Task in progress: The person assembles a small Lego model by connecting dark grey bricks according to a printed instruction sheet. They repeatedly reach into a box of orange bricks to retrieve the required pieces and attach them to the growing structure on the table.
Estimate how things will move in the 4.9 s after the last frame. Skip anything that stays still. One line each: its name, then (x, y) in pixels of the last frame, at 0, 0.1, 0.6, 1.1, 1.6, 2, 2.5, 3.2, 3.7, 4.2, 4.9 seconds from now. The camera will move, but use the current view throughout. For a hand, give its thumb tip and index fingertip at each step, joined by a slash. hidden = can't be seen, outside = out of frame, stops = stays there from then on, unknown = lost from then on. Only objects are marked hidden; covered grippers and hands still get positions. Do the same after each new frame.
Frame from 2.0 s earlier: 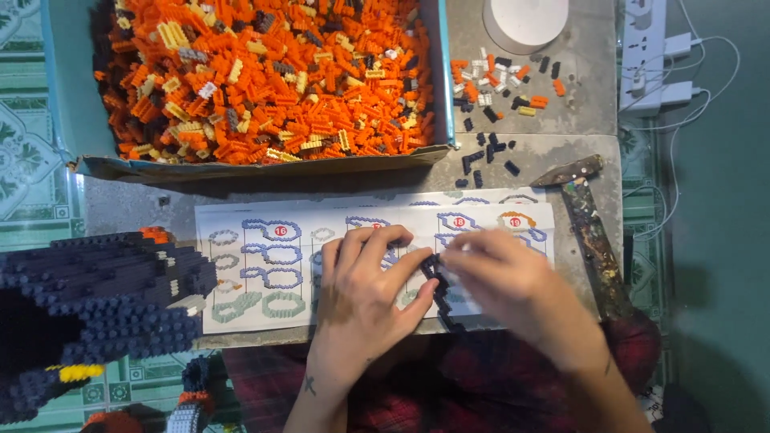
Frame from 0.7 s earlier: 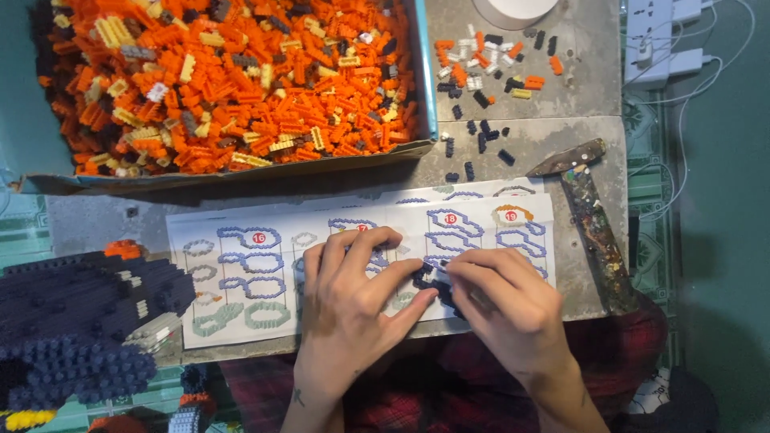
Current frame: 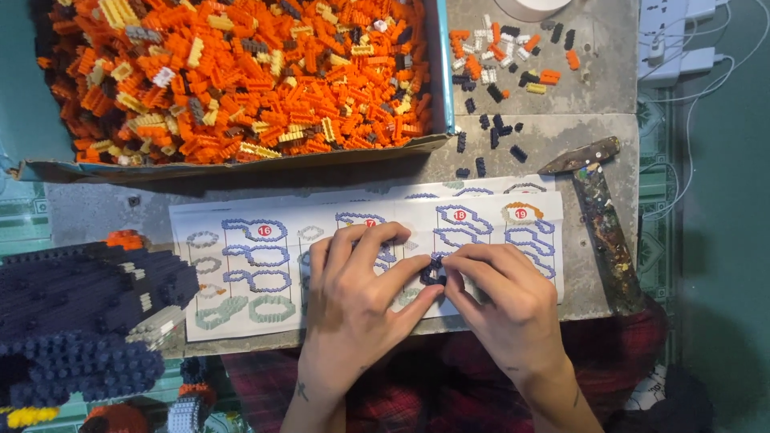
dark brick chain assembly: (433, 277) (433, 276) (434, 279) (437, 280) (447, 291) (441, 290) (430, 300) (429, 303) (428, 303) (435, 302) (445, 303)
short dark brick: (462, 172) (462, 172) (462, 172) (462, 172) (462, 172) (464, 172) (511, 208) (502, 231) (502, 230) (504, 231) (497, 229)
left hand: (437, 290)/(428, 259) (436, 290)/(428, 259) (434, 290)/(429, 260) (438, 291)/(430, 261) (428, 290)/(426, 263) (422, 282)/(423, 257) (408, 279)/(423, 250) (407, 279)/(423, 252) (406, 279)/(419, 248) (412, 276)/(423, 242) (419, 293)/(435, 265)
right hand: (453, 283)/(449, 263) (453, 283)/(449, 264) (453, 290)/(445, 270) (464, 311)/(453, 289) (495, 287)/(487, 254) (480, 184)/(475, 167) (523, 226)/(524, 201) (511, 245)/(514, 225) (507, 244)/(513, 225) (513, 246)/(516, 227) (508, 247)/(510, 230)

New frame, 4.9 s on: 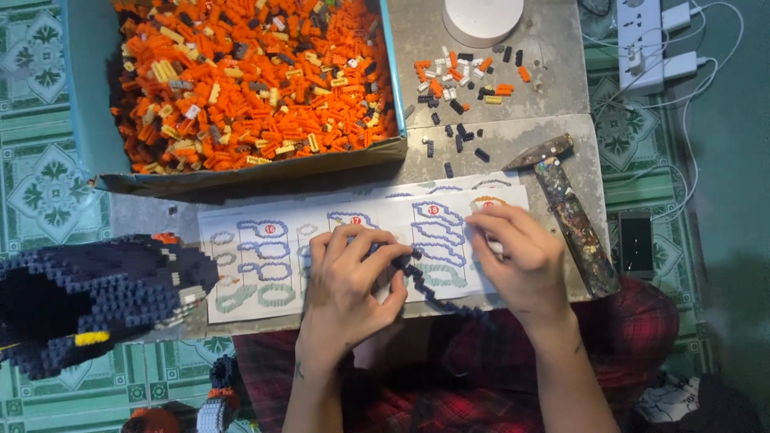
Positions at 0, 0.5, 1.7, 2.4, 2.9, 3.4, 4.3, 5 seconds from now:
dark brick chain assembly: (419, 284) (426, 277) (425, 269) (425, 278) stops
short dark brick: (468, 221) (464, 232) (427, 251) hidden hidden hidden hidden hidden
long dark brick: (449, 170) (449, 170) (449, 170) (452, 167) (474, 236) (464, 252) (450, 255) (440, 255)
left hand: (397, 276)/(407, 251) (403, 275)/(410, 254) (407, 269)/(412, 250) (406, 271)/(413, 254) (405, 274)/(416, 251) (416, 275)/(418, 256) (410, 264)/(413, 244) (417, 265)/(417, 247)
right hand: (475, 235)/(472, 218) (470, 249)/(466, 231) (440, 271)/(434, 250) (450, 186)/(450, 173) (474, 240)/(474, 225) (469, 270)/(467, 251) (456, 273)/(453, 253) (446, 272)/(443, 251)

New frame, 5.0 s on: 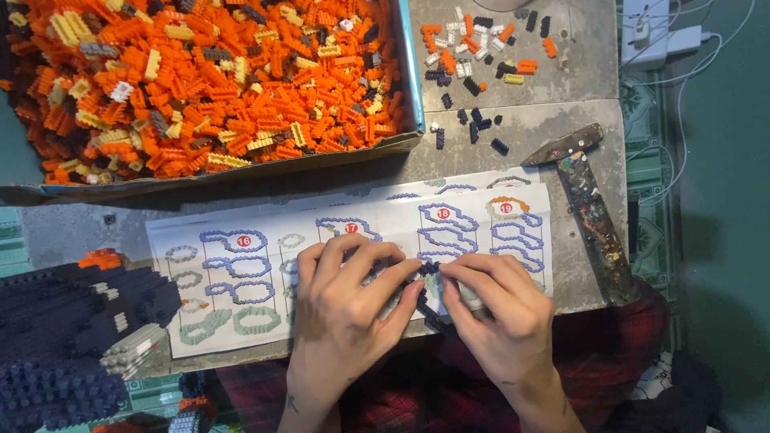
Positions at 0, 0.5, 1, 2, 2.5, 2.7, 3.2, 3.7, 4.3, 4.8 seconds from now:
dark brick chain assembly: (425, 304) (424, 305) (428, 307) (425, 311) (421, 315) (422, 316) (421, 325) (418, 314) (418, 310) (425, 311)
right hand: (448, 291)/(446, 269) (449, 290)/(449, 268) (447, 290)/(448, 270) (444, 289)/(444, 273) (441, 291)/(439, 281) (441, 294)/(437, 282) (473, 299)/(470, 281) (469, 303)/(468, 278) (470, 299)/(468, 276) (447, 367)/(462, 333)

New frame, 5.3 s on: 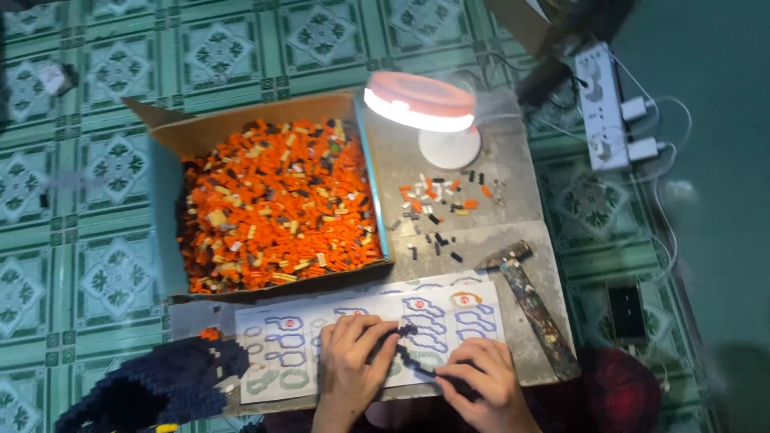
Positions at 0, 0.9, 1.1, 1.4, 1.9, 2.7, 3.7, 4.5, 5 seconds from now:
left hand: (395, 340)/(394, 326) (379, 343)/(381, 327) (379, 345)/(380, 328) (379, 347)/(381, 331) (377, 345)/(380, 327) (375, 347)/(380, 326) (370, 349)/(367, 328) (377, 350)/(379, 335) (378, 348)/(379, 333)
right hand: (442, 384)/(441, 375) (458, 371)/(449, 359) (403, 318)/(386, 298) (297, 203)/(286, 176) (272, 185)/(266, 180) (258, 197)/(263, 188) (208, 274)/(214, 270) (206, 238)/(214, 255) (182, 223)/(180, 225)

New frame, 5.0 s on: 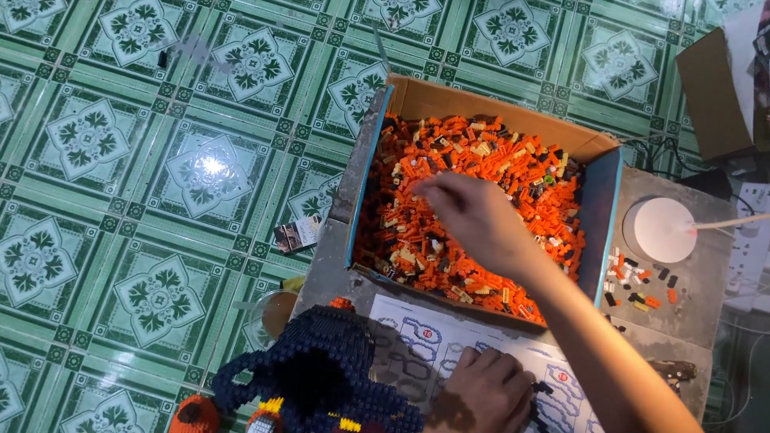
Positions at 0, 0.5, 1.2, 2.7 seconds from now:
dark brick chain assembly: (538, 407) (536, 400) (538, 398) outside
left hand: (530, 398)/(530, 382) (525, 392)/(526, 378) (530, 395)/(533, 376) outside
right hand: (426, 199)/(413, 195) (434, 214)/(430, 188) (421, 190)/(401, 180) (482, 155)/(473, 174)

